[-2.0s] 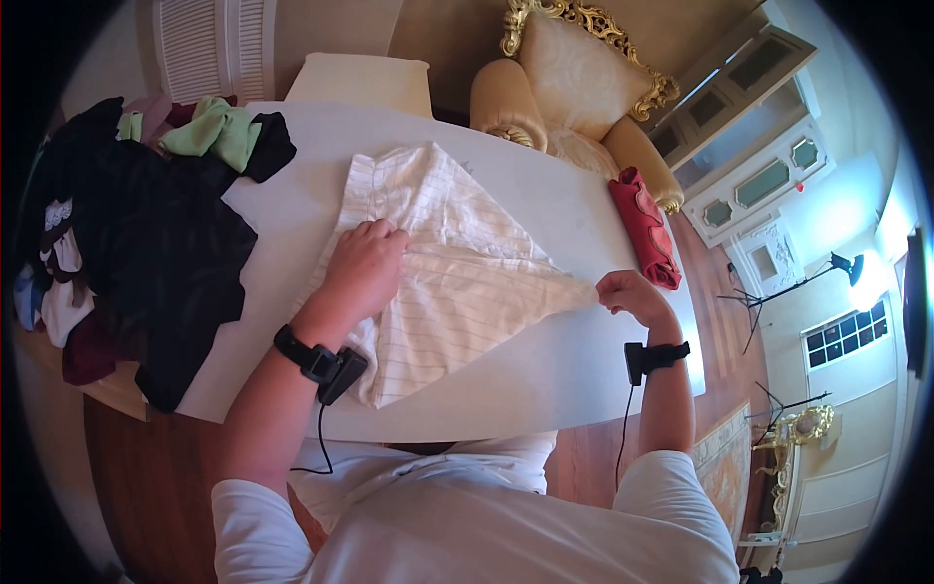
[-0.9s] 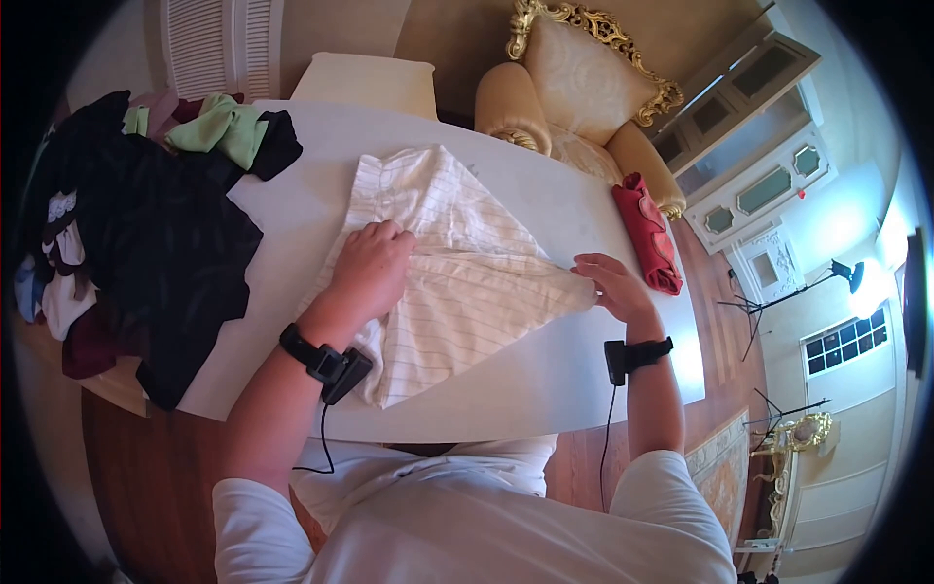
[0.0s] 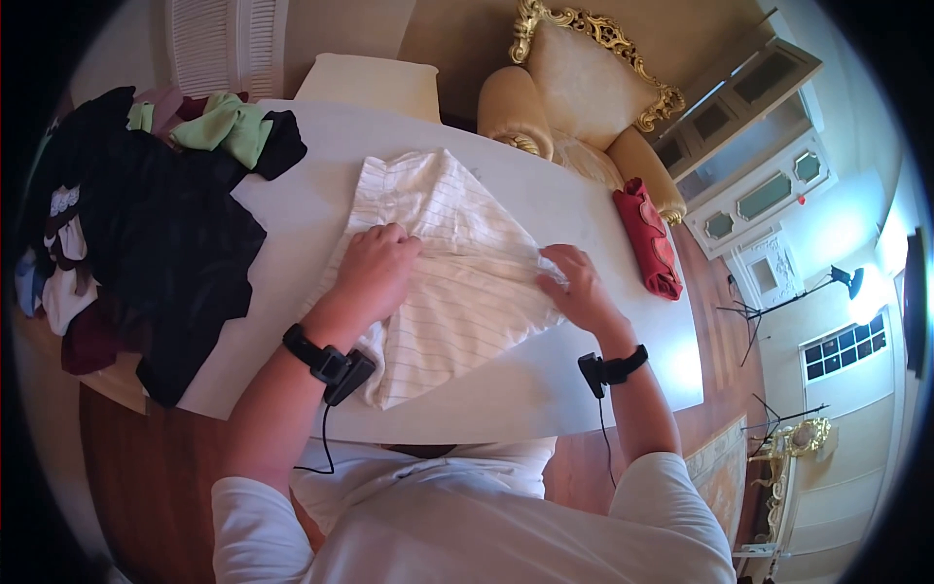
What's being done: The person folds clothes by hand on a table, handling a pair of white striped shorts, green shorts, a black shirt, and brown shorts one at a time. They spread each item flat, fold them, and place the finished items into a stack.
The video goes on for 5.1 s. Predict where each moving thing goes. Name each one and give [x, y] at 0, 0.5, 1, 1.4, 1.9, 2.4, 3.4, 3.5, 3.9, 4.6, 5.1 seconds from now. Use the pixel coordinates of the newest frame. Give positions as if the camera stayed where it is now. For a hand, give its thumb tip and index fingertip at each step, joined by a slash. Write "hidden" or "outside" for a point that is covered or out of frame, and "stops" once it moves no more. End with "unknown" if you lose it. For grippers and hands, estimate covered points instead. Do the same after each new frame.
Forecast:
left hand: [400, 266]/[414, 255] [400, 269]/[426, 256] [347, 237]/[317, 219] [351, 249]/[346, 231] [407, 305]/[392, 267] [414, 302]/[430, 260] [439, 359]/[443, 333] [438, 359]/[442, 334] [437, 360]/[442, 334] [434, 358]/[446, 335] [430, 354]/[449, 335]
right hand: [546, 275]/[546, 257] [513, 282]/[507, 271] [558, 276]/[570, 274] [568, 289]/[581, 294] [547, 331]/[549, 315] [496, 379]/[483, 338] [477, 413]/[488, 382] [473, 415]/[483, 385] [481, 402]/[493, 371] [478, 437]/[469, 423] [469, 435]/[461, 418]

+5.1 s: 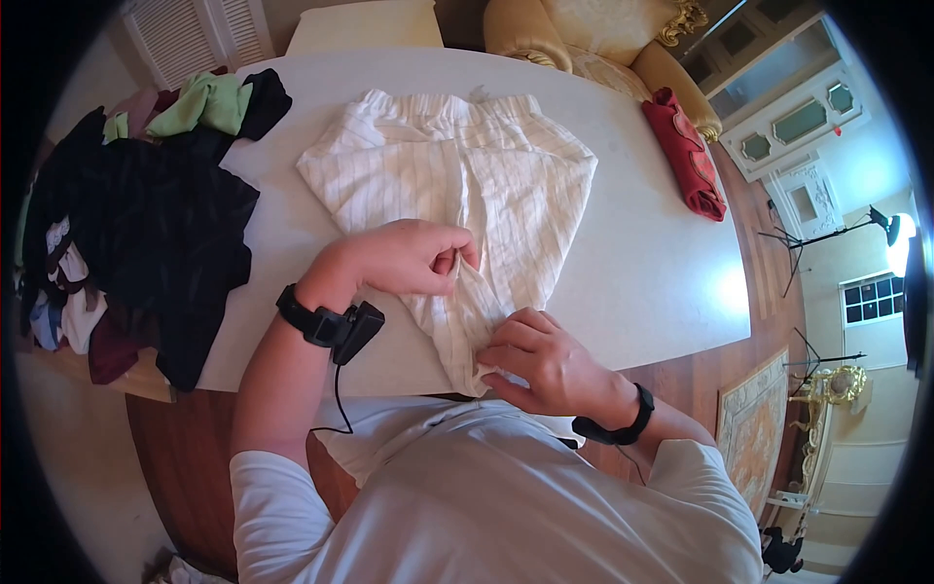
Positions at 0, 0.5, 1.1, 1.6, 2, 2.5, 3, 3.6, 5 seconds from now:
white striped shorts: [460, 207] [487, 207] [500, 210] [493, 208] [472, 212] [472, 209] [464, 207] [457, 211] [447, 204]
left hand: [447, 291]/[468, 267] [454, 288]/[462, 266] [452, 289]/[454, 268] [461, 288]/[457, 267] [455, 287]/[452, 266] [458, 285]/[461, 256] [458, 285]/[463, 251] [475, 294]/[497, 258] [446, 178]/[442, 170]
right hand: [497, 380]/[486, 362] [491, 399]/[476, 371] [494, 345]/[519, 313] [512, 343]/[520, 326] [513, 346]/[526, 331] [501, 386]/[490, 345] [495, 230]/[503, 190] [479, 159]/[484, 147] [483, 145]/[470, 156]

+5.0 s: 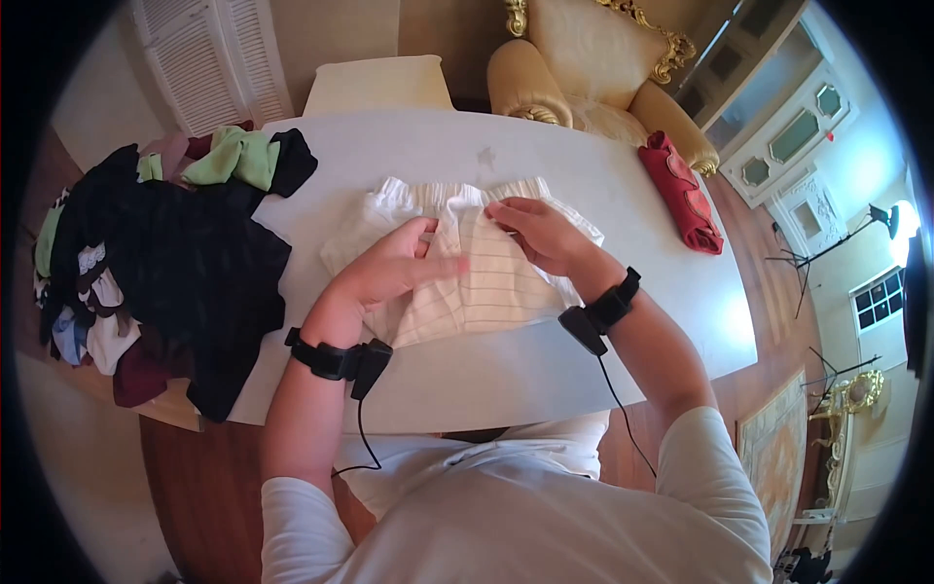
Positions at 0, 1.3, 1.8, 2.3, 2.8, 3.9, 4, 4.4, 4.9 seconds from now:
left hand: [459, 242]/[456, 233] [459, 297]/[461, 239] [459, 301]/[468, 232] [456, 301]/[480, 249] [454, 300]/[476, 250] unknown
right hand: [491, 208]/[480, 218] [478, 301]/[476, 242] [556, 239]/[570, 204] [586, 239]/[598, 236] [505, 260]/[504, 232] [583, 251]/[592, 242] [583, 252]/[592, 244] [581, 254]/[594, 243] [514, 289]/[518, 242]

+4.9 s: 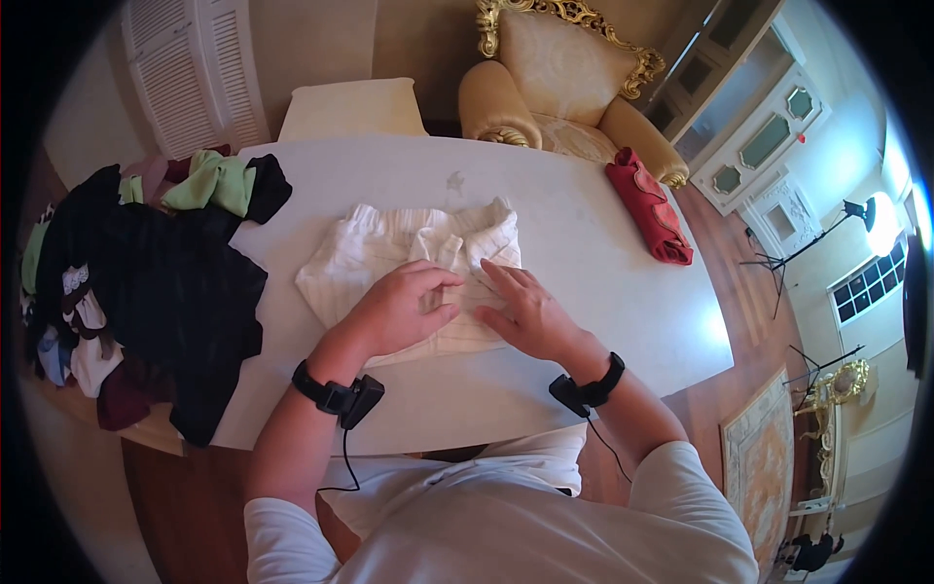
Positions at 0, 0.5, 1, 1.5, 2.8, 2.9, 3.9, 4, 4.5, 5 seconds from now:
left hand: [454, 314]/[459, 284] [448, 321]/[453, 296] [448, 321]/[453, 295] [324, 268]/[287, 248] [410, 298]/[400, 282] [407, 292]/[393, 278] [358, 257]/[345, 237] [359, 259]/[349, 237] [372, 294]/[380, 251] [366, 245]/[346, 221]
right hand: [484, 312]/[487, 265] [500, 261]/[500, 233] [483, 269]/[468, 238] [496, 263]/[480, 238] [443, 275]/[437, 258] [438, 278]/[435, 260] [399, 256]/[381, 219] [401, 253]/[383, 217] [400, 349]/[376, 322] [485, 259]/[490, 226]

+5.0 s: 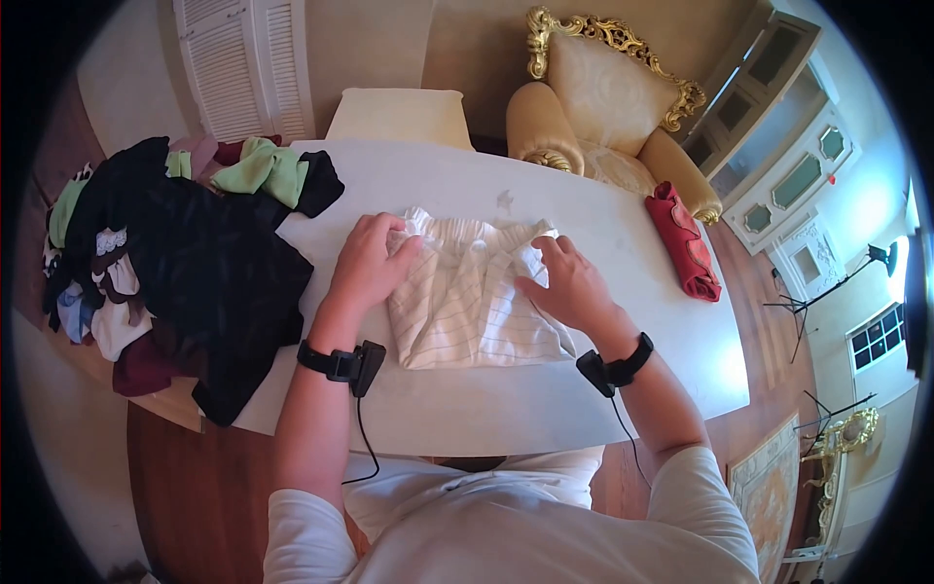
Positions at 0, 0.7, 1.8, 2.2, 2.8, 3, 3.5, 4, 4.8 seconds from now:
left hand: [417, 251]/[399, 225] [421, 278]/[403, 247] [457, 299]/[471, 262] [458, 309]/[472, 269] [467, 318]/[468, 263] [447, 292]/[446, 245] [387, 265]/[360, 244] [380, 262]/[365, 252] [376, 252]/[372, 245]
right hand: [530, 278]/[538, 247] [551, 278]/[562, 270] [512, 307]/[516, 298] [511, 314]/[493, 265] [503, 325]/[499, 258] [529, 300]/[543, 246] [585, 287]/[598, 262] [582, 277]/[581, 271] [565, 275]/[566, 258]

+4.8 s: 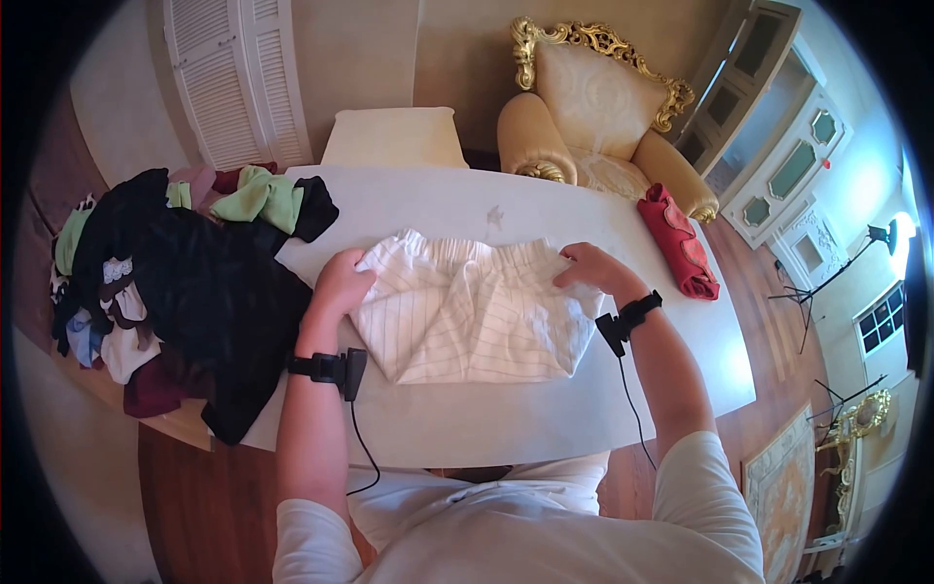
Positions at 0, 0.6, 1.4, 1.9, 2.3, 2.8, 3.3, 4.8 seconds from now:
white striped shorts: [476, 310] [493, 319] [534, 332] [546, 340] [551, 341] [539, 345] [503, 323] [474, 312]
left hand: [371, 273]/[368, 266] [378, 260]/[367, 241] [522, 368]/[530, 339] [510, 344]/[520, 315] [512, 340]/[521, 320] [524, 340]/[528, 339] [521, 297]/[529, 345] [434, 259]/[432, 261]
right hand: [557, 285]/[558, 268] [587, 304]/[588, 287] [619, 384]/[618, 346] [618, 388]/[619, 346] [629, 385]/[651, 323] [632, 362]/[650, 301] [574, 295]/[580, 233] [506, 284]/[520, 250]

